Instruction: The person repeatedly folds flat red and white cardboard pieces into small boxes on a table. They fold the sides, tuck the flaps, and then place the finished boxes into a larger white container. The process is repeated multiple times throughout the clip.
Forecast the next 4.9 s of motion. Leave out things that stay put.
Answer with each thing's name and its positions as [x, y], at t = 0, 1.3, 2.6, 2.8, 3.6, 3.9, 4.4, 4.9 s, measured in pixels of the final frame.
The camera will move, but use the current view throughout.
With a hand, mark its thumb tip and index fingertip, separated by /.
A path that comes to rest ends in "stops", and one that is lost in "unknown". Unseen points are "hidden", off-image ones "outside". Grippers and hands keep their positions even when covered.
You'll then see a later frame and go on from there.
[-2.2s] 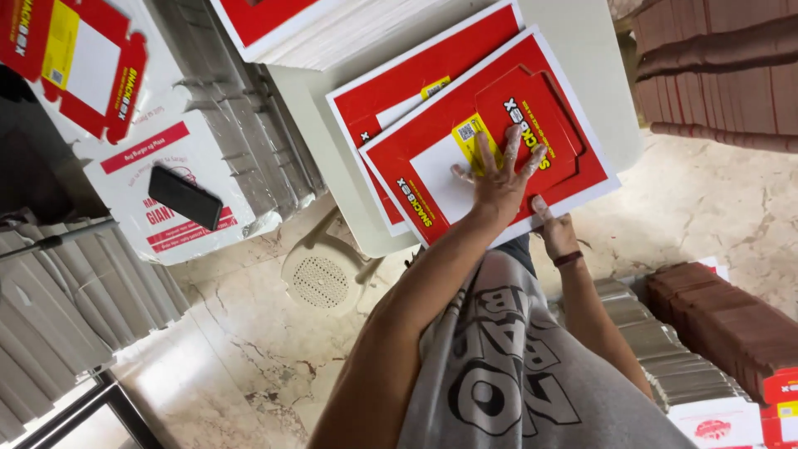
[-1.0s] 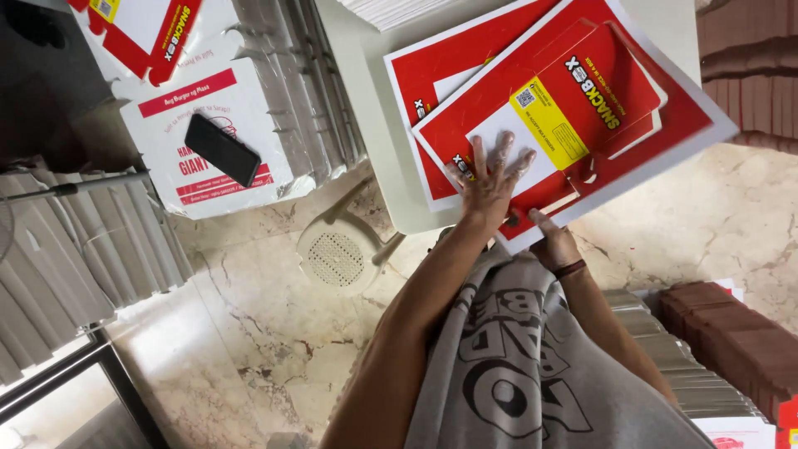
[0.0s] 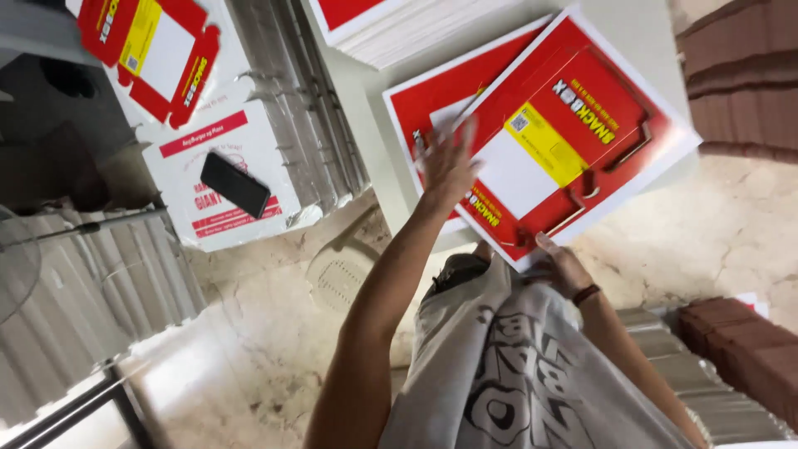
red Snackbox die-cut box blank: [549, 145] [493, 167] [506, 164] [504, 159] [521, 154] [518, 156] [514, 166] [514, 163]
red and white cardboard offcut border: [561, 140] [493, 154] [503, 150] [500, 143] [520, 147] [517, 148] [512, 160] [528, 153]
left hand: [485, 166]/[477, 119] [559, 185]/[589, 135] [560, 184]/[589, 128] [568, 179]/[585, 127] [509, 205]/[534, 150] [515, 197]/[528, 150] [430, 147]/[421, 109] [421, 168]/[410, 130]
right hand: [536, 239]/[537, 240] [596, 192]/[606, 200] [588, 184]/[605, 208] [595, 201]/[599, 223] [532, 215]/[531, 227] [537, 214]/[539, 218] [608, 175]/[618, 168] [627, 176]/[635, 171]

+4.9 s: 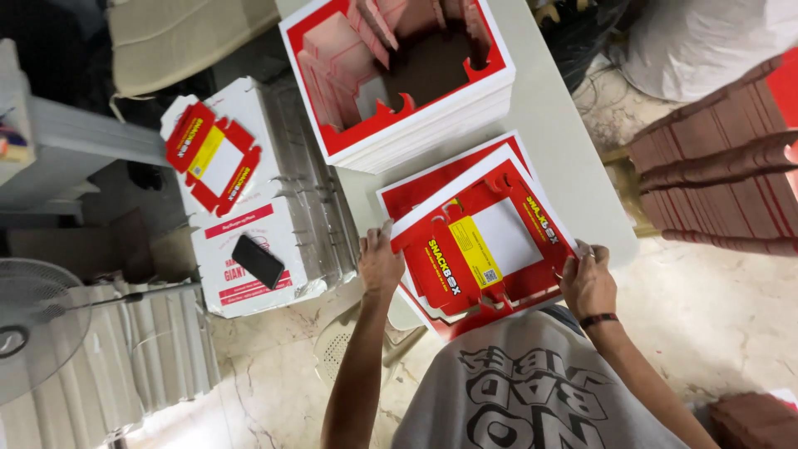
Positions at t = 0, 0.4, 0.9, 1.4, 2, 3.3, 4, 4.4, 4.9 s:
red Snackbox die-cut box blank: [481, 247] [484, 242] [484, 242] [484, 242] [484, 242] outside outside outside outside
red and white cardboard offcut border: [484, 239] [450, 246] [380, 27] [404, 65] [391, 55] stops
left hand: [400, 250]/[390, 221] [353, 264]/[332, 231] [260, 6]/outside [310, 38]/[309, 6] [377, 196]/[343, 190] outside outside [499, 229]/[480, 195] [429, 271]/[411, 265]
right hand: [566, 258]/[576, 255] [552, 255]/[558, 226] [507, 27]/[521, 4] [506, 47]/[521, 33] [555, 169]/[574, 155] outside outside [658, 238]/[665, 229] [545, 236]/[554, 235]

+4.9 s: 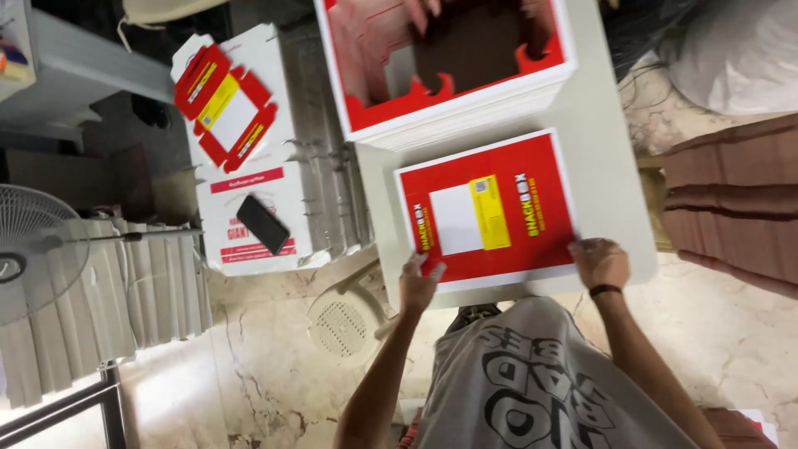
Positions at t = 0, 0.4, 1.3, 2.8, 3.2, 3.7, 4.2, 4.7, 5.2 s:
red Snackbox die-cut box blank: [484, 215] [484, 215] [484, 215] [476, 218] [475, 215] [485, 251] [478, 256] [477, 233] [485, 246]
red and white cardboard offcut border: [486, 212] [486, 212] [486, 212] [478, 220] [478, 215] [485, 254] [483, 258] [478, 232] [488, 246]
left hand: [445, 265]/[426, 255] [452, 274]/[431, 254] [446, 278]/[425, 256] [402, 272]/[390, 244] [401, 268]/[398, 257] [418, 303]/[414, 292] [393, 309]/[397, 290] [345, 231]/[366, 238] [429, 307]/[412, 290]
right hand: [568, 245]/[577, 244] [574, 246]/[584, 245] [573, 245]/[587, 245] [574, 242]/[599, 239] [574, 255]/[581, 251] [570, 298]/[571, 296] [596, 281]/[586, 266] [592, 176]/[587, 201] [577, 287]/[580, 280]

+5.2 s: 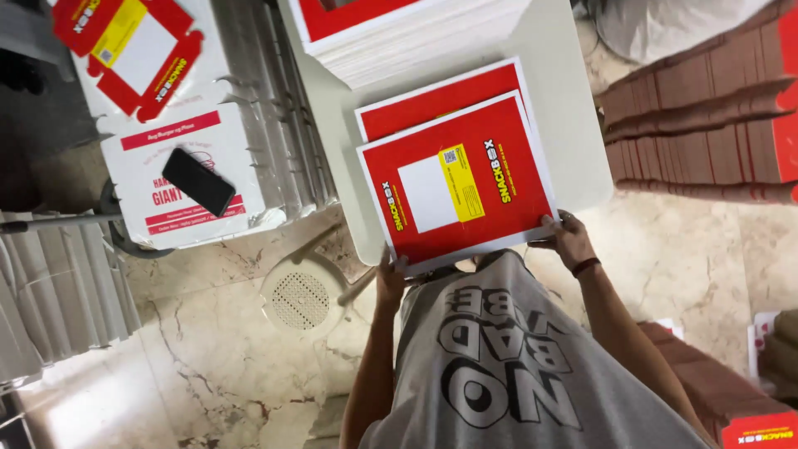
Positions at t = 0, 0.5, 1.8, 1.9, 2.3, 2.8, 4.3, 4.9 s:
red Snackbox die-cut box blank: [454, 185] [469, 184] [474, 170] [475, 158] [476, 164] [486, 163] [491, 153] [489, 151]
red and white cardboard offcut border: [456, 185] [472, 183] [477, 170] [478, 158] [476, 164] [491, 162] [495, 151] [495, 150]
left hand: [403, 250]/[382, 238] [514, 224]/[508, 168] [508, 207]/[528, 161] [506, 200]/[527, 160] [490, 201]/[531, 168] [500, 217]/[526, 171] [465, 229]/[474, 177] [443, 197]/[467, 157]
right hand: [545, 213]/[546, 209] [535, 219]/[526, 218] [511, 120]/[525, 142] [511, 108]/[519, 133] [622, 136]/[608, 149] [520, 222]/[524, 222] [477, 238]/[492, 232] [470, 241]/[476, 234]

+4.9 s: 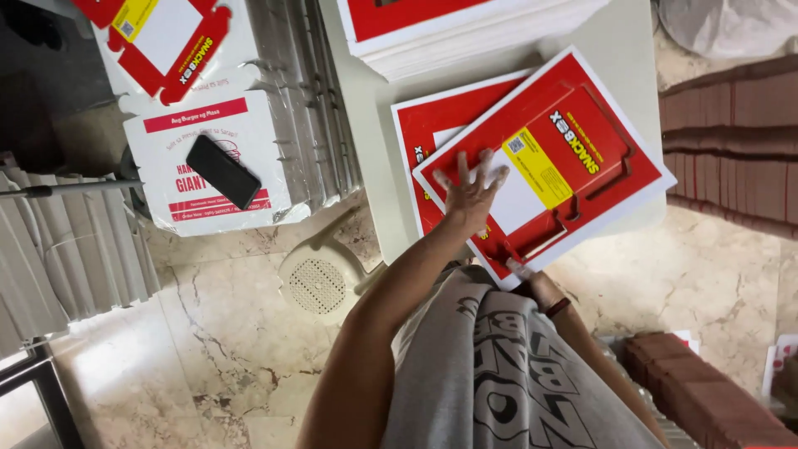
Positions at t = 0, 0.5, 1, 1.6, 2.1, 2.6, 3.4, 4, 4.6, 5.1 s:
red Snackbox die-cut box blank: [536, 170] [539, 169] [507, 195] [479, 194] [477, 176] [487, 171] [502, 185] [499, 181] [502, 177] [506, 181]
red and white cardboard offcut border: [544, 170] [547, 169] [510, 199] [480, 194] [480, 171] [486, 168] [501, 180] [497, 176] [502, 173] [511, 176]
left hand: [477, 209]/[508, 169] [488, 208]/[504, 164] [454, 246]/[431, 233] [523, 302]/[530, 282] [558, 214]/[557, 162] [560, 195]/[563, 152] [568, 226]/[573, 175] [543, 217]/[569, 172] [524, 225]/[530, 183] [497, 226]/[524, 176]
right hand: [503, 260]/[507, 248] [506, 266]/[506, 255] [558, 246]/[568, 259] [567, 228]/[575, 241] [561, 188]/[585, 198] [571, 189]/[587, 203] [594, 218]/[599, 244] [574, 213]/[592, 220] [587, 225]/[569, 244] [521, 234]/[526, 267]

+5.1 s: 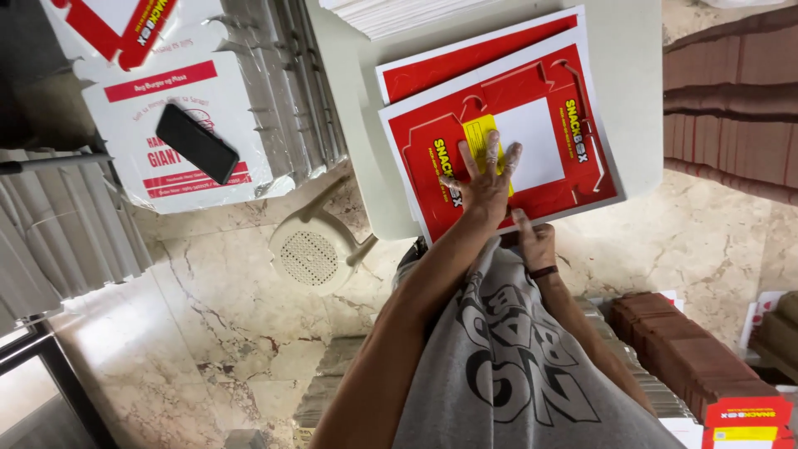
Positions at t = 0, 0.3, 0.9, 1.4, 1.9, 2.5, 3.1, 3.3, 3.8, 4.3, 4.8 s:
red Snackbox die-cut box blank: [496, 150] [501, 151] [499, 155] [500, 157] [504, 149] [504, 149] [504, 149] [504, 149] [513, 160] [719, 161] outside
red and white cardboard offcut border: [501, 145] [505, 147] [499, 155] [504, 157] [476, 131] outside outside outside stops
left hand: [487, 198]/[515, 144] [497, 199]/[514, 142] [412, 133]/[416, 87] [414, 156]/[409, 116] [312, 153]/[269, 105] outside outside outside [469, 179]/[424, 164] [670, 93]/[640, 59] outside
right hand: [511, 205]/[516, 240] [515, 211]/[520, 249] [590, 173]/[603, 167] [599, 193]/[611, 172] [624, 148]/[632, 103] outside outside outside [606, 152]/[598, 138] [785, 240]/[763, 234] outside

